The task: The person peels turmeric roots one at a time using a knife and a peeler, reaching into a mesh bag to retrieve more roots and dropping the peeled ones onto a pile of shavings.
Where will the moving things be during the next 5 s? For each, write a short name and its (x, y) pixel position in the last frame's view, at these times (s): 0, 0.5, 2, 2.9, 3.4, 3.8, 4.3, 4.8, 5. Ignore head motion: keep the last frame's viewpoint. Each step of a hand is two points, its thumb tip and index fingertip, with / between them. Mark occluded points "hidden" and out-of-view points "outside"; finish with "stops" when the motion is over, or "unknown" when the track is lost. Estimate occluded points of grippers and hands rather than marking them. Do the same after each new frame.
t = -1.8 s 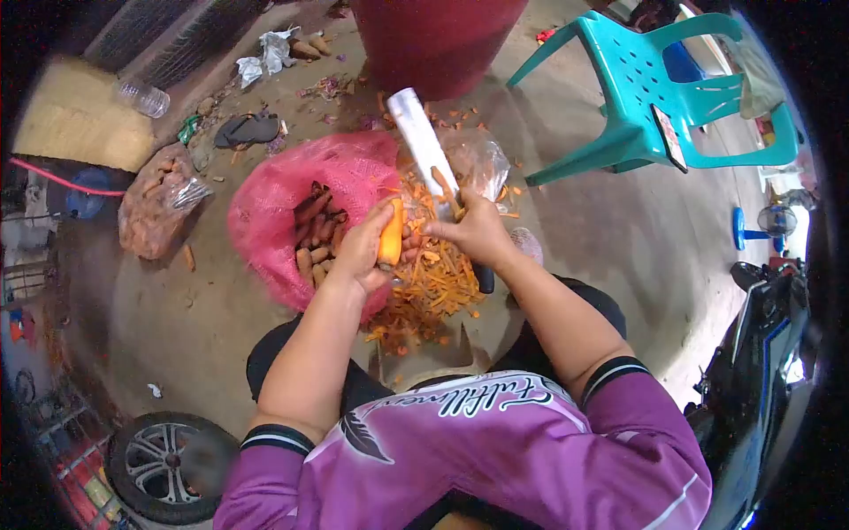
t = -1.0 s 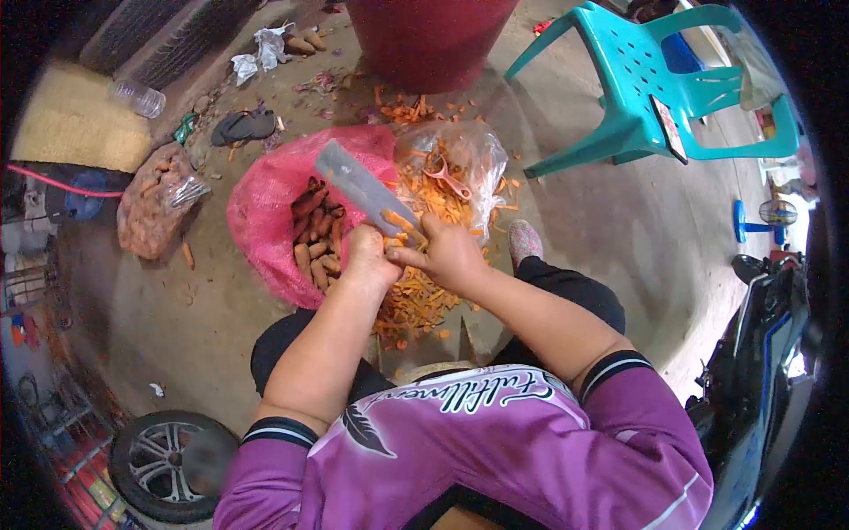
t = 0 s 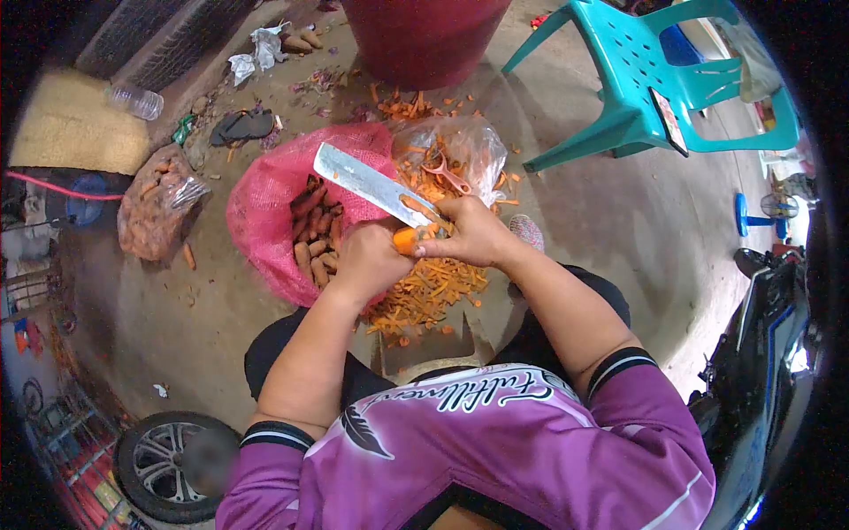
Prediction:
large knife with black handle: (414, 212) (414, 193) (425, 185) (417, 202) (430, 199) (471, 185) (457, 217) (419, 220) (419, 220)
short peeled orange root: (403, 241) (410, 229) (407, 223) (409, 236) (409, 229) hidden hidden hidden hidden
left hand: (415, 256)/(404, 233) (427, 247)/(412, 227) (430, 244)/(427, 220) (432, 257)/(429, 221) (436, 246)/(428, 238) outside (319, 224)/(313, 234) (322, 209)/(322, 190) (321, 207)/(312, 190)
right hand: (417, 257)/(439, 227) (414, 222)/(421, 218) (414, 230)/(440, 180) (418, 259)/(449, 213) (438, 218)/(451, 231) (483, 169)/(477, 200) (445, 210)/(464, 220) (449, 186)/(454, 178) (446, 193)/(460, 181)

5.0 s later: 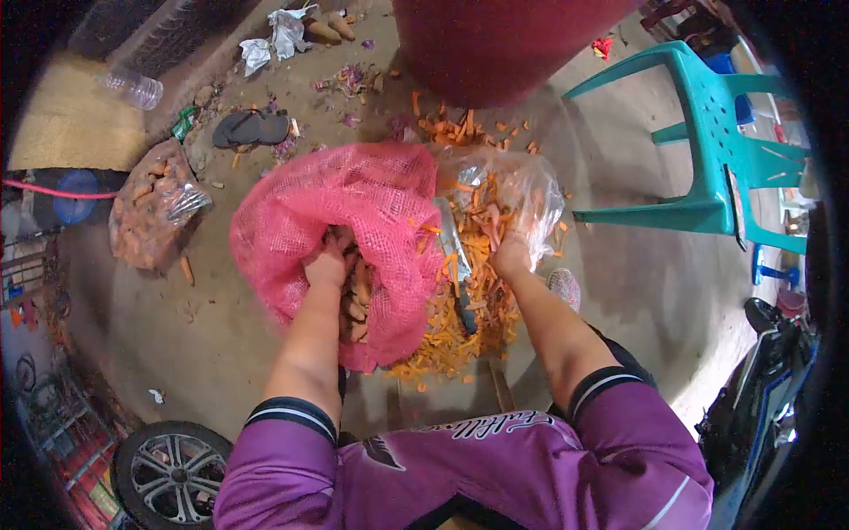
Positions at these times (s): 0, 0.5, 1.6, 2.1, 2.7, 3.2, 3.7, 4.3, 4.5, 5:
large knife with black handle: (455, 265) (455, 265) (455, 265) (455, 265) (461, 264) (511, 302) (488, 323) (510, 301) (527, 332) (512, 333)
pink Y-shaped peeler: (496, 225) (514, 281) (559, 320) (530, 241) (506, 253) stops
long tapered orange root: hidden (350, 294) (451, 348) (393, 343) (364, 360) (421, 363) (448, 370) (470, 348) (483, 368) (490, 377)
left hand: (347, 256)/(335, 231) (345, 297)/(361, 287) (465, 332)/(458, 310) (380, 320)/(394, 312) (351, 336)/(365, 337) (420, 348)/(431, 321) (446, 328)/(469, 325) (442, 324)/(487, 330) (503, 387)/(478, 334) (496, 391)/(488, 366)
right hand: (495, 249)/(512, 236) (489, 293)/(497, 272) (584, 257)/(560, 255) (524, 240)/(534, 239) (465, 300)/(471, 278) (509, 358)/(508, 345) (474, 407)/(496, 354) (500, 360)/(504, 340) (559, 356)/(529, 378) (494, 405)/(520, 346)

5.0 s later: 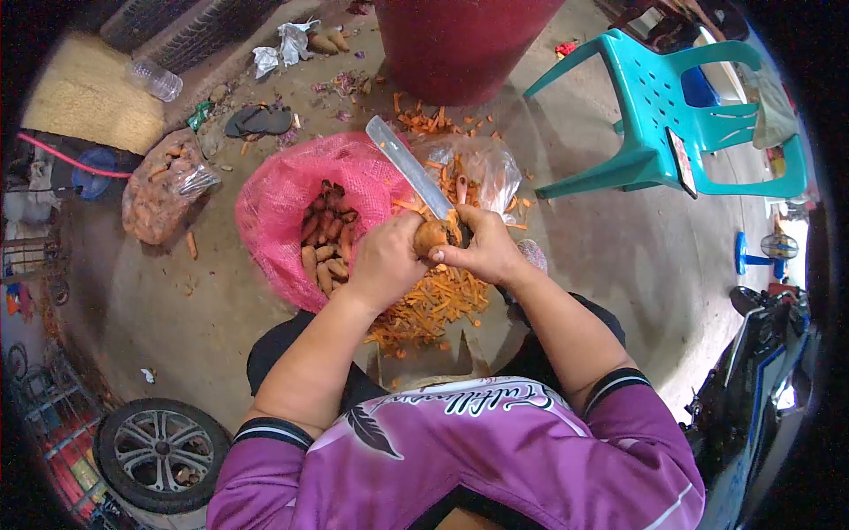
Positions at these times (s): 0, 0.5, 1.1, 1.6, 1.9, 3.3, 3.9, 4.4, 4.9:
large knife with black handle: (446, 215) (415, 240) (406, 250) (410, 241) (443, 294) stops
pink Y-shaped peeler: (460, 189) (460, 189) (460, 189) (460, 189) (459, 193) (485, 195) (481, 184) (442, 231) (460, 214)
long tapered orange root: (427, 238) (418, 261) (420, 270) (371, 236) (377, 237) (424, 238) (445, 269) (418, 259) (418, 251)
left hand: (434, 254)/(424, 227) (440, 301)/(424, 289) (445, 281)/(436, 288) (386, 244)/(377, 234) (361, 238)/(359, 232) (406, 214)/(435, 217) (435, 238)/(462, 250) (406, 228)/(432, 231) (404, 226)/(430, 230)
right hand: (431, 259)/(454, 228) (428, 274)/(448, 246) (425, 253)/(434, 246) (419, 238)/(442, 236) (451, 204)/(466, 203) (476, 196)/(475, 199) (469, 176)/(476, 183) (425, 226)/(429, 236) (447, 209)/(445, 218)

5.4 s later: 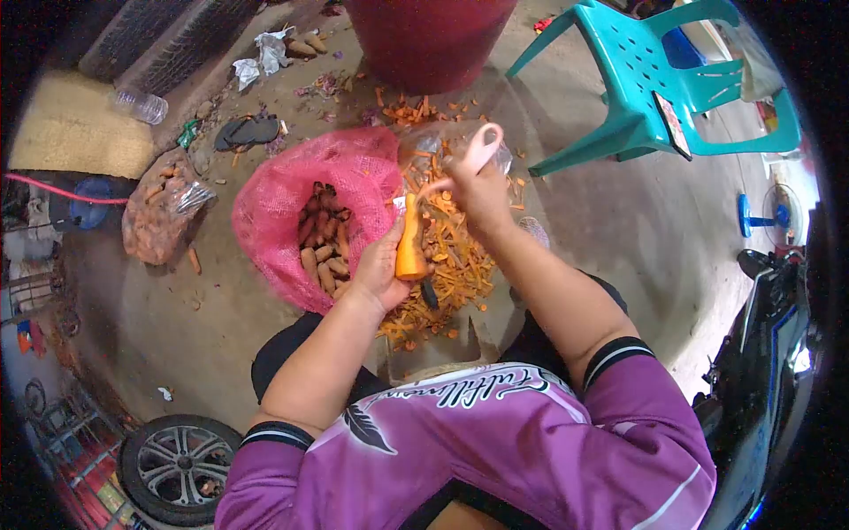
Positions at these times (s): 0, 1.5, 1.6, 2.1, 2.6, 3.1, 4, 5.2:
pink Y-shaped peeler: (464, 170) (477, 160) (460, 173) (482, 159) (475, 163) (434, 220) (466, 171) (478, 163)
long tapered orange root: (410, 240) (419, 248) (411, 246) (418, 246) (413, 245) (410, 240) (425, 255) (421, 249)
left hand: (398, 214)/(423, 219) (407, 231)/(433, 232) (397, 225)/(421, 227) (405, 229)/(429, 229) (403, 222)/(425, 228) (396, 220)/(423, 223) (417, 232)/(437, 237) (404, 225)/(428, 228)
right hand: (452, 162)/(452, 171) (459, 154)/(463, 165) (447, 166)/(450, 176) (461, 158)/(462, 166) (455, 152)/(460, 162) (417, 218)/(419, 226) (451, 162)/(450, 176) (462, 157)/(465, 168)

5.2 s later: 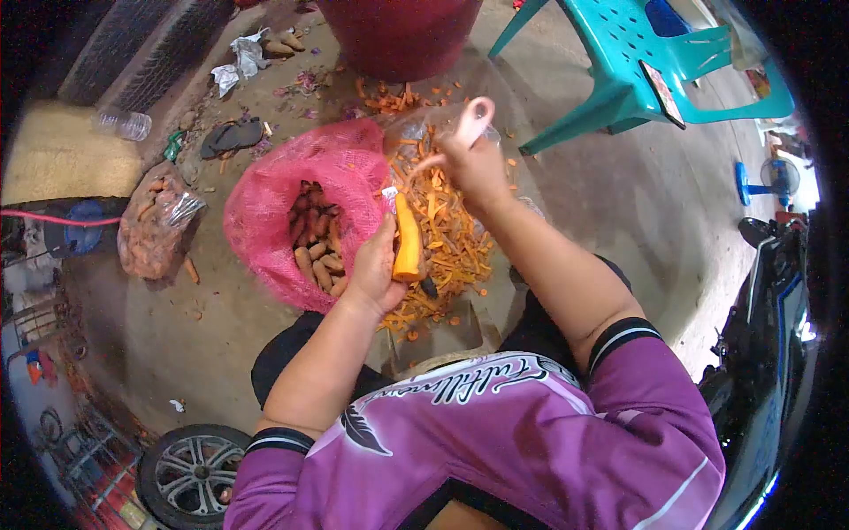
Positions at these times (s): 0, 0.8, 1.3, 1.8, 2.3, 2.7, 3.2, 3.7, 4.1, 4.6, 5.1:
pink Y-shaped peeler: (458, 146) (469, 142) (513, 184) (459, 321) (471, 147) (431, 194) (457, 127) (433, 167) (459, 146) (424, 197) (431, 182)
long tapered orange root: (407, 240) (415, 244) (439, 318) (425, 320) (413, 260) (403, 225) (416, 232) (401, 232) (420, 239) (409, 234) (414, 242)
left hand: (388, 217)/(413, 217) (394, 219)/(425, 226) (425, 292)/(456, 293) (408, 305)/(441, 302) (385, 226)/(430, 244) (381, 202)/(419, 201) (395, 206)/(426, 212) (379, 202)/(415, 208) (398, 210)/(433, 219) (388, 204)/(419, 207) (397, 205)/(423, 202)
right hand: (441, 140)/(445, 152) (454, 136)/(454, 145) (503, 162)/(502, 180) (436, 320)/(432, 318) (459, 139)/(460, 150) (412, 189)/(415, 203) (449, 116)/(449, 131) (416, 159)/(421, 177) (448, 136)/(448, 148) (406, 191)/(411, 205) (413, 180)/(418, 192)

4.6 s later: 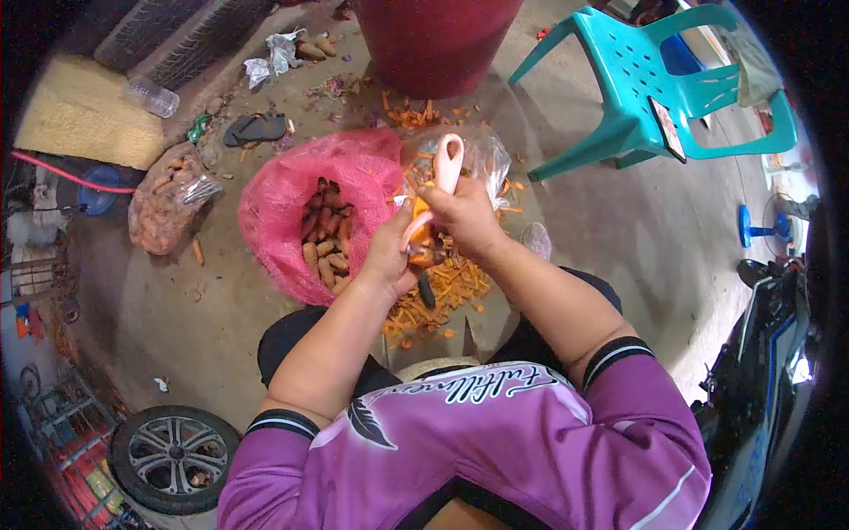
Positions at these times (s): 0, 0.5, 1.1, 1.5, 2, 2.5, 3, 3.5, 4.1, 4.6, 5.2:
large knife with black handle: (422, 274) (422, 274) (422, 274) (422, 274) (422, 274) (422, 274) (422, 274) (422, 274) (422, 274) (422, 274) (414, 246)
pink Y-shaped peeler: (438, 196) (458, 181) (489, 153) (467, 175) (492, 153) (496, 150) (484, 153) (453, 198) (500, 151) (475, 181) (418, 159)
long tapered orange root: (421, 229) (425, 236) (432, 239) (428, 235) (431, 231) (419, 225) (432, 240) (412, 220) (423, 231) (379, 244) (333, 248)
left hand: (405, 200)/(432, 207) (413, 200)/(436, 202) (416, 210)/(436, 215) (411, 206)/(437, 212) (416, 204)/(445, 213) (402, 200)/(437, 202) (407, 208)/(441, 216) (398, 199)/(427, 202) (410, 206)/(436, 218) (373, 223)/(392, 225) (332, 244)/(342, 237)
right hand: (424, 189)/(425, 202) (431, 179)/(433, 191) (466, 147)/(468, 156) (438, 161)/(443, 171) (470, 135)/(469, 151) (470, 134)/(466, 158) (461, 145)/(464, 157) (417, 199)/(423, 209) (473, 139)/(475, 151) (469, 173)/(469, 186) (418, 264)/(431, 264)

